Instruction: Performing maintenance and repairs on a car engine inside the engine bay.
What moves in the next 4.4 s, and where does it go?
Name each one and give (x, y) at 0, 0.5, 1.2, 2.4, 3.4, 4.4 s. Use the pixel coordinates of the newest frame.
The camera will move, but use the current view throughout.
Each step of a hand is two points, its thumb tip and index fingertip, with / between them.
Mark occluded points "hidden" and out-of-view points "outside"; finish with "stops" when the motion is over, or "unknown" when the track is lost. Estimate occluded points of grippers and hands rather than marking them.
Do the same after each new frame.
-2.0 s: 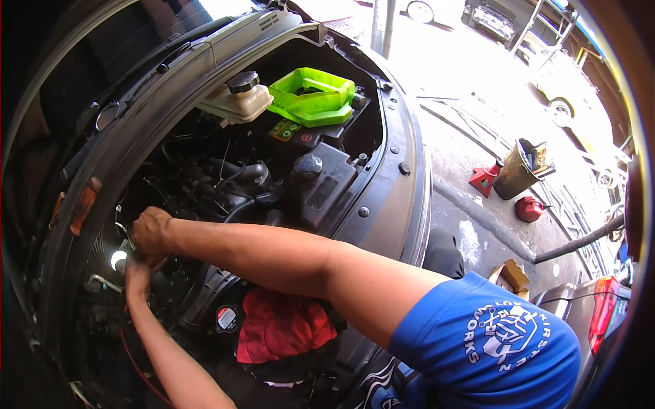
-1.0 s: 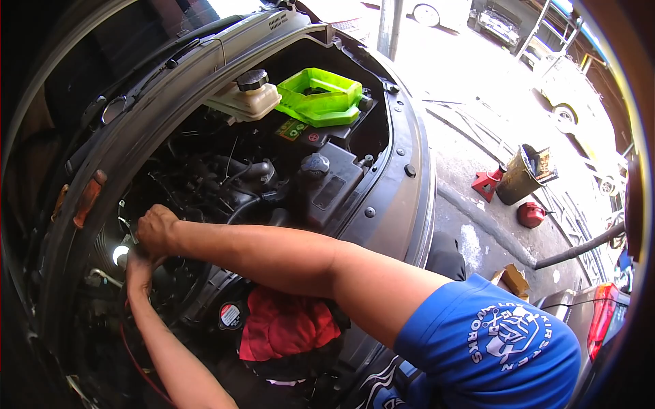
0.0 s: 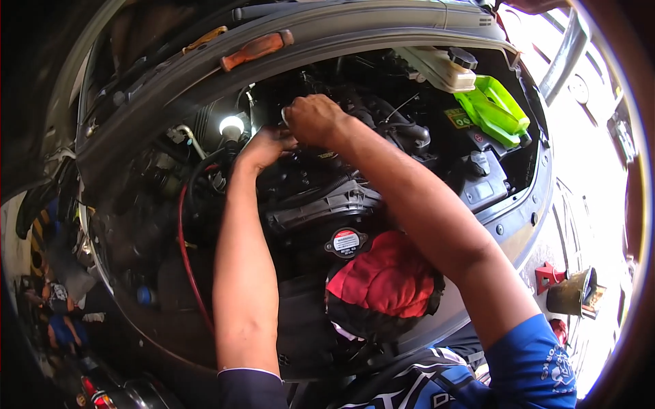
small gray piece of sandpaper: (286, 115) (283, 114) (272, 117) hidden hidden hidden
left hand: (298, 142)/(299, 133) (296, 139)/(296, 136) (286, 142)/(273, 139) (274, 122)/(274, 116) (268, 125)/(262, 120) (269, 126)/(266, 126)
right hand: (291, 129)/(295, 124) (293, 128)/(297, 125) (280, 143)/(291, 131) (341, 126)/(343, 123) (353, 130)/(356, 130) (346, 139)/(345, 134)

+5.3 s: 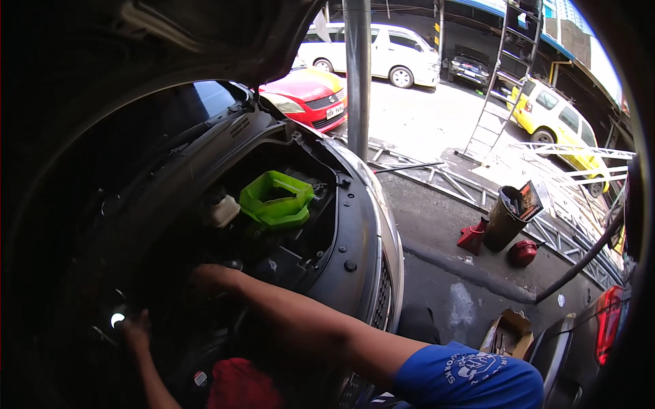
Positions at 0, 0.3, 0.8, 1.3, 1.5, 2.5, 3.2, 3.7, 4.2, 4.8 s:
small gray piece of sandpaper: hidden hidden (202, 276) (203, 277) (203, 285) (142, 298) (138, 298) (143, 297) (139, 302) (137, 301)
left hand: (143, 312)/(137, 313) (151, 309)/(151, 304) (151, 306)/(153, 310) (151, 308)/(152, 310) (153, 303)/(154, 300) (161, 308)/(162, 305) (161, 310)/(162, 308) stops
right hand: (193, 294)/(194, 289) (210, 290)/(199, 289) (200, 291)/(204, 282) (198, 293)/(206, 286) (200, 291)/(208, 285) (147, 299)/(150, 293) (152, 303)/(151, 298) (155, 301)/(154, 294) (158, 307)/(149, 304) (152, 305)/(150, 300)

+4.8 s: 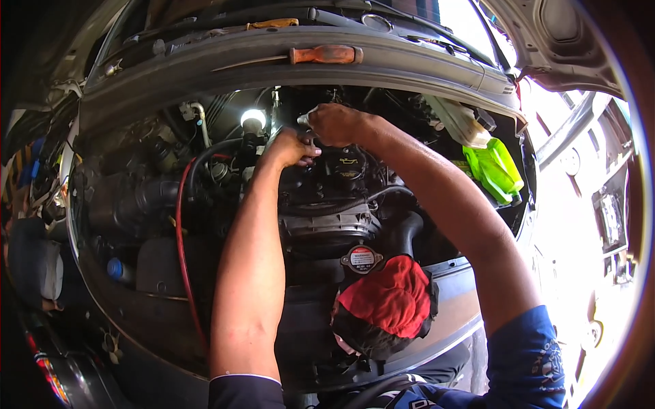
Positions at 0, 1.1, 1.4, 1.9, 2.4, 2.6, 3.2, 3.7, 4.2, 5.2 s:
small gray piece of sandpaper: (305, 120) (314, 121) (310, 122) (312, 123) (306, 120) (303, 120) (311, 119) (309, 119) (311, 116) (359, 129)
left hand: (321, 152)/(315, 150) (321, 154)/(318, 148) (321, 155)/(318, 147) (323, 153)/(319, 151) (322, 152)/(317, 152) (322, 153)/(319, 155) (324, 148)/(321, 147) (324, 145)/(320, 140) (328, 146)/(322, 144) (323, 136)/(325, 129)
right hand: (322, 137)/(322, 131) (325, 139)/(322, 133) (327, 145)/(327, 138) (326, 139)/(324, 134) (325, 136)/(323, 130) (318, 133)/(318, 130) (319, 133)/(324, 127) (337, 136)/(333, 135) (326, 133)/(321, 126) (355, 142)/(362, 137)

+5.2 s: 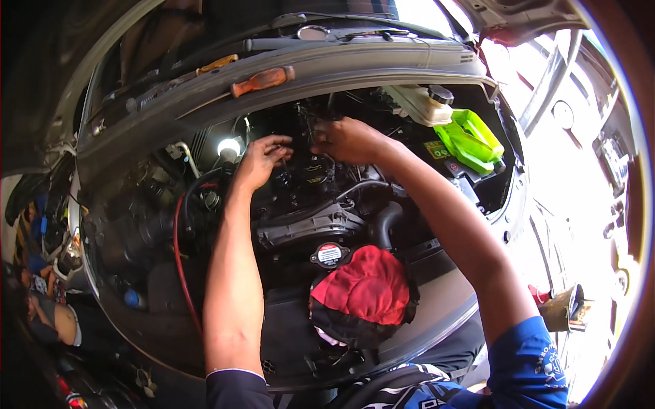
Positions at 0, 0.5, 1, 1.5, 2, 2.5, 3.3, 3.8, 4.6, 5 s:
thin metal bolt: (283, 161) (277, 164) (269, 163) (269, 165) (272, 163) (274, 161) hidden hidden hidden hidden
small gray piece of sandpaper: (318, 136) (368, 144) (368, 146) (369, 146) (371, 145) (372, 146) hidden hidden hidden hidden
left hand: (289, 150)/(290, 143) (278, 151)/(285, 149) (272, 150)/(271, 152) (272, 151)/(267, 156) (272, 150)/(264, 154) (275, 143)/(274, 139) (253, 142)/(250, 141) (251, 141)/(249, 142) (242, 146)/(238, 137) (247, 142)/(245, 147)
right hand: (316, 149)/(325, 143) (363, 155)/(367, 150) (362, 158)/(371, 155) (363, 159)/(372, 156) (364, 157)/(369, 153) (365, 157)/(372, 153) (352, 160)/(355, 159) (348, 159)/(347, 155) (344, 162)/(345, 153) (350, 160)/(348, 154)

